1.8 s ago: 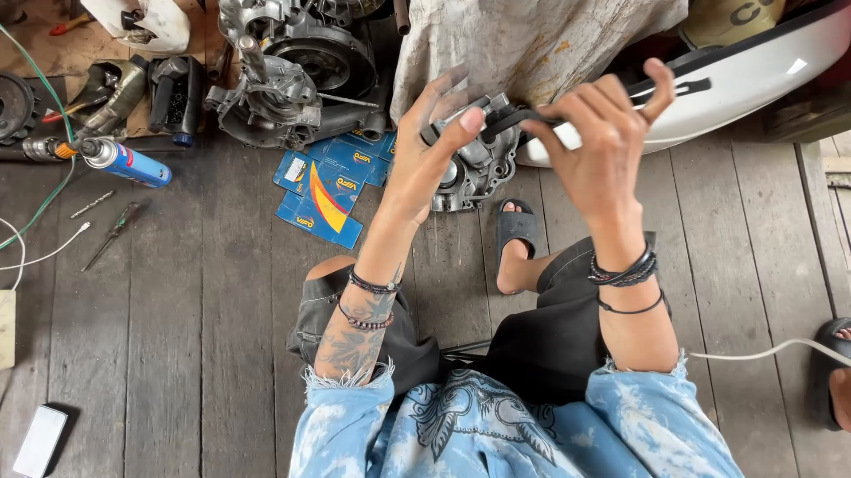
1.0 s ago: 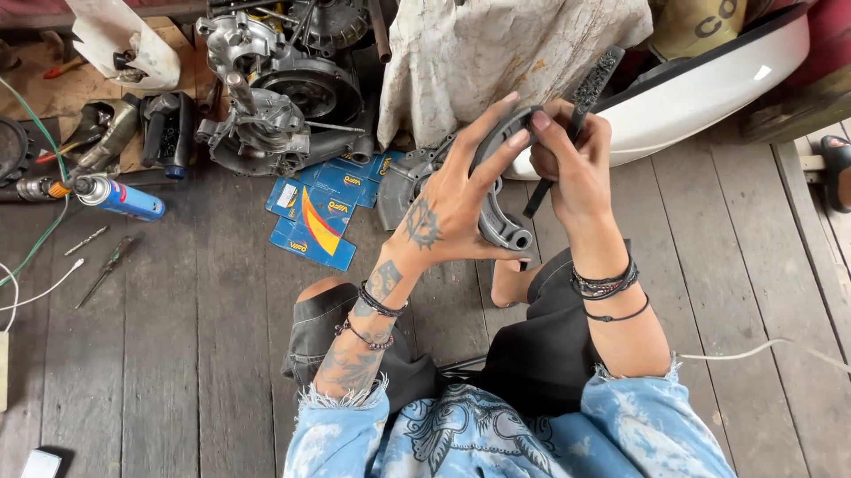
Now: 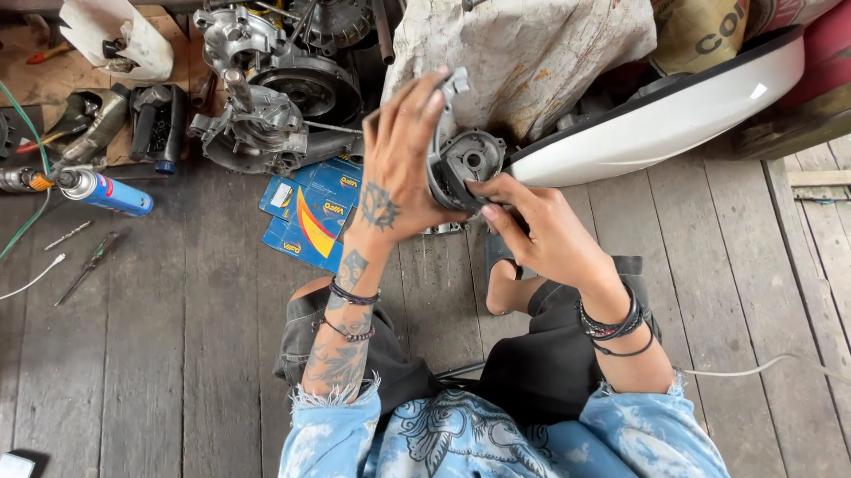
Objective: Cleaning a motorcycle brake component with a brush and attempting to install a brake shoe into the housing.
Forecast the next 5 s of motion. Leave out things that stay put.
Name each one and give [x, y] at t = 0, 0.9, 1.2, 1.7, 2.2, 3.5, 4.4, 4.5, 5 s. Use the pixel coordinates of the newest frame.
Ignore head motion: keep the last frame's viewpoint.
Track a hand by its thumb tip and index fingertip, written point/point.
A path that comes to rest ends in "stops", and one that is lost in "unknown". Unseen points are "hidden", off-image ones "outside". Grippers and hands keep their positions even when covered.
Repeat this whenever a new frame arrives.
curved grey metal brake shoe: [439, 159] [454, 152] [465, 167] [462, 163] [453, 166] [467, 171] [457, 172] [458, 170] [441, 167]
black cleaning brush: [512, 212] [547, 183] [537, 174] [527, 182] [534, 205] [554, 169] [618, 128] [587, 144] [533, 214]
left hand: [485, 210]/[440, 91] [500, 219]/[463, 86] [503, 242]/[477, 102] [513, 241]/[468, 101] [502, 255]/[422, 77] [514, 264]/[447, 81] [490, 268]/[448, 84] [498, 261]/[487, 106] [482, 261]/[392, 67]
right hand: [489, 210]/[474, 193] [523, 181]/[512, 173] [505, 168]/[504, 159] [494, 179]/[499, 186] [499, 207]/[508, 210] [529, 148]/[537, 150] [611, 117]/[619, 114] [569, 141]/[573, 128] [506, 218]/[506, 218]

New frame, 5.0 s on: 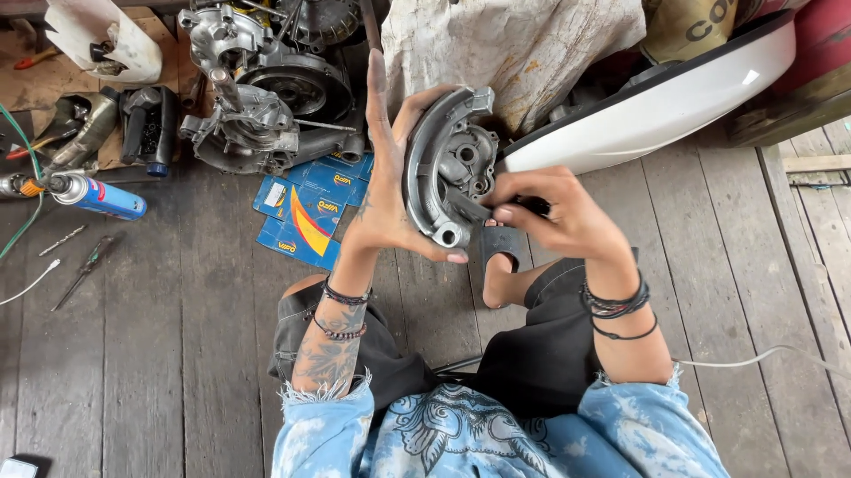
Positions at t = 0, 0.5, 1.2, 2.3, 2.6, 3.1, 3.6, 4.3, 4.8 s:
curved grey metal brake shoe: [422, 162] [425, 163] [484, 175] [467, 157] [443, 152] [451, 187] [449, 193] [445, 184] [541, 267]
black cleaning brush: [519, 207] [504, 182] [557, 180] [546, 171] [548, 163] [542, 151] [553, 152] [543, 162] [729, 259]
left hand: [466, 255]/[369, 62] [461, 268]/[421, 71] [492, 185]/[496, 127] [484, 186]/[451, 158] [472, 171]/[441, 151] [481, 196]/[474, 154] [474, 187]/[476, 170] [487, 195]/[472, 135] [601, 187]/[615, 210]
right hand: [492, 211]/[492, 212] [482, 187]/[476, 178] [516, 158]/[491, 156] [504, 154]/[522, 159] [505, 143]/[523, 148] [516, 173]/[517, 151] [515, 182]/[535, 159] [509, 194]/[518, 163] [652, 272]/[678, 241]

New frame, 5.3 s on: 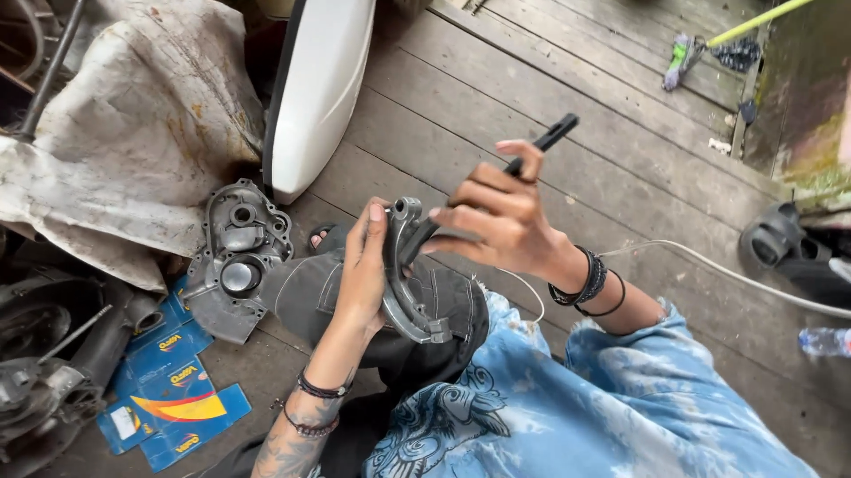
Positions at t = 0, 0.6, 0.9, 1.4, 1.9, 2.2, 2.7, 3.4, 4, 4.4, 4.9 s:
curved grey metal brake shoe: [398, 281] [408, 286] [410, 288] [395, 278] [360, 236] [365, 258] [365, 258] [360, 256] [404, 234] [404, 227] [428, 247]
black cleaning brush: [489, 186] [502, 195] [493, 209] [452, 260] [453, 241] [444, 255] [431, 262] [442, 227] [480, 208] [491, 209] [505, 197]
left hand: [379, 207]/[401, 217] [386, 213]/[412, 221] [393, 209]/[419, 223] [377, 213]/[405, 217] [378, 217]/[361, 192] [359, 252]/[349, 221] [391, 259]/[374, 238] [398, 283]/[373, 262] [375, 255]/[372, 168] [417, 311]/[415, 176] [484, 315]/[430, 189]
right hand: [418, 242]/[437, 221] [436, 245]/[457, 217] [431, 249]/[454, 221] [416, 301]/[435, 278] [424, 254]/[435, 248] [415, 264]/[423, 261] [388, 274]/[399, 271] [412, 222]/[419, 221] [435, 201]/[435, 192] [453, 212]/[460, 170] [474, 225]/[474, 217]

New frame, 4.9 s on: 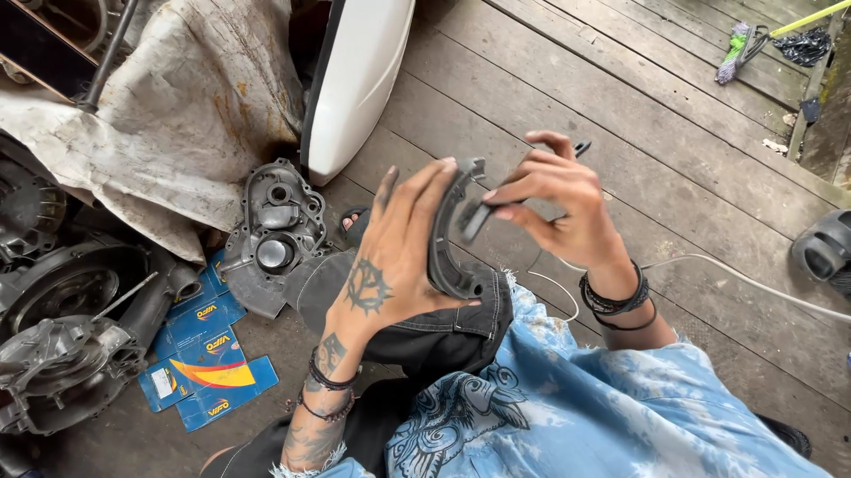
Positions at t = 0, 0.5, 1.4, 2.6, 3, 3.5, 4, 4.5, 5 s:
curved grey metal brake shoe: [443, 232] [457, 243] [441, 241] [421, 247] [416, 249] [415, 260] [415, 256] [409, 242] [390, 233]
black cleaning brush: [525, 183] [549, 158] [553, 134] [522, 146] [514, 158] [513, 173] [507, 183] [469, 194] [465, 224]
left hand: [495, 304]/[449, 171] [495, 308]/[469, 183] [470, 306]/[451, 181] [483, 332]/[432, 178] [480, 340]/[430, 176] [469, 364]/[434, 183] [468, 359]/[431, 181] [475, 333]/[418, 171] [463, 321]/[394, 156]
right hand: [491, 211]/[491, 202] [498, 187]/[494, 189] [512, 149]/[512, 149] [502, 167]/[508, 148] [502, 174]/[500, 156] [512, 193]/[501, 173] [504, 205]/[492, 185] [461, 213]/[454, 193] [455, 259]/[445, 239]

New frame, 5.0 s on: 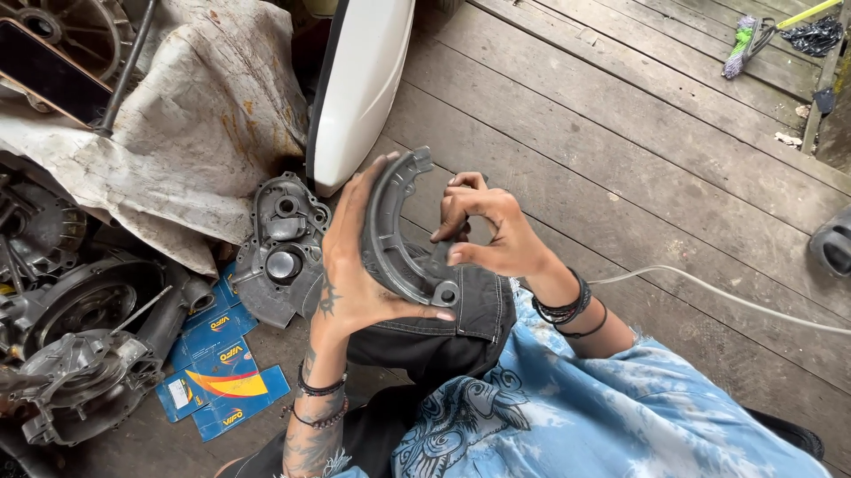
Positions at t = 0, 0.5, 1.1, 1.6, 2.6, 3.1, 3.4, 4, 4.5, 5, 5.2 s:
curved grey metal brake shoe: [383, 239] [375, 228] [373, 238] [407, 219] [435, 213] [420, 215] [425, 216] [428, 218] [148, 272] [218, 323] [202, 304]
black cleaning brush: [459, 228] [463, 224] [468, 224] [474, 219] [494, 206] [568, 155] [492, 210] [488, 203] [208, 156] [222, 194] [232, 160]
left hand: [457, 323]/[384, 164] [457, 304]/[365, 160] [446, 318]/[368, 164] [444, 287]/[420, 169] [459, 293]/[446, 161] [409, 289]/[420, 158] [489, 280]/[407, 150] [470, 267]/[431, 162] [177, 349]/[98, 204] [235, 305]/[213, 284] [187, 249]/[193, 229]
right hand: [449, 262]/[440, 243] [458, 257]/[450, 238] [462, 266]/[455, 243] [458, 265]/[457, 229] [447, 238]/[467, 214] [524, 161]/[548, 151] [462, 211]/[472, 208] [463, 199]/[466, 201] [182, 194]/[164, 164] [197, 271]/[203, 227] [191, 251]/[203, 203]

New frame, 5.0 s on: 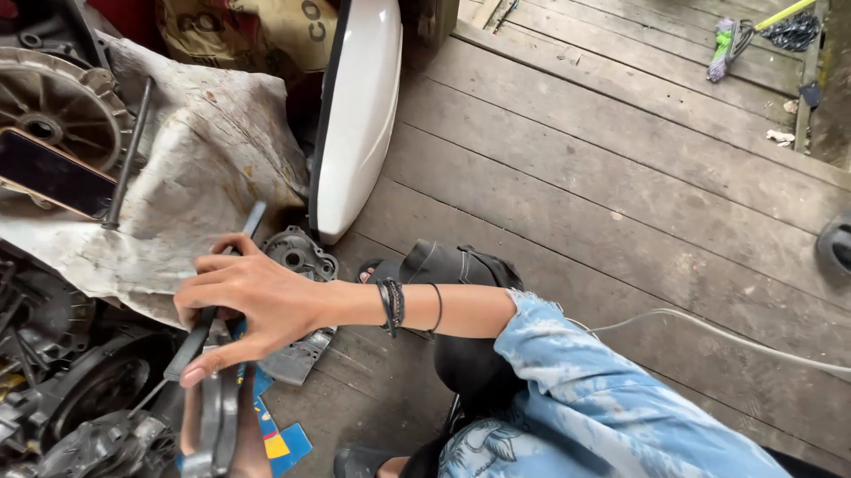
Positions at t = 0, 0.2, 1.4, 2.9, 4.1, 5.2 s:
curved grey metal brake shoe: [218, 405] [202, 398] [202, 396] [198, 376] [193, 407] [170, 371]
black cleaning brush: [215, 295] [223, 257] [233, 279] [232, 362] [212, 274] [236, 326]
left hand: [235, 383]/[210, 364] [182, 343]/[187, 319] [223, 356]/[187, 336] [147, 335]/[195, 325] [134, 378]/[125, 367] [257, 360]/[52, 378]
right hand: [196, 384]/[198, 330] [188, 362]/[196, 305] [212, 379]/[211, 317] [231, 400]/[213, 389] [197, 347]/[188, 307] [216, 358]/[233, 341]

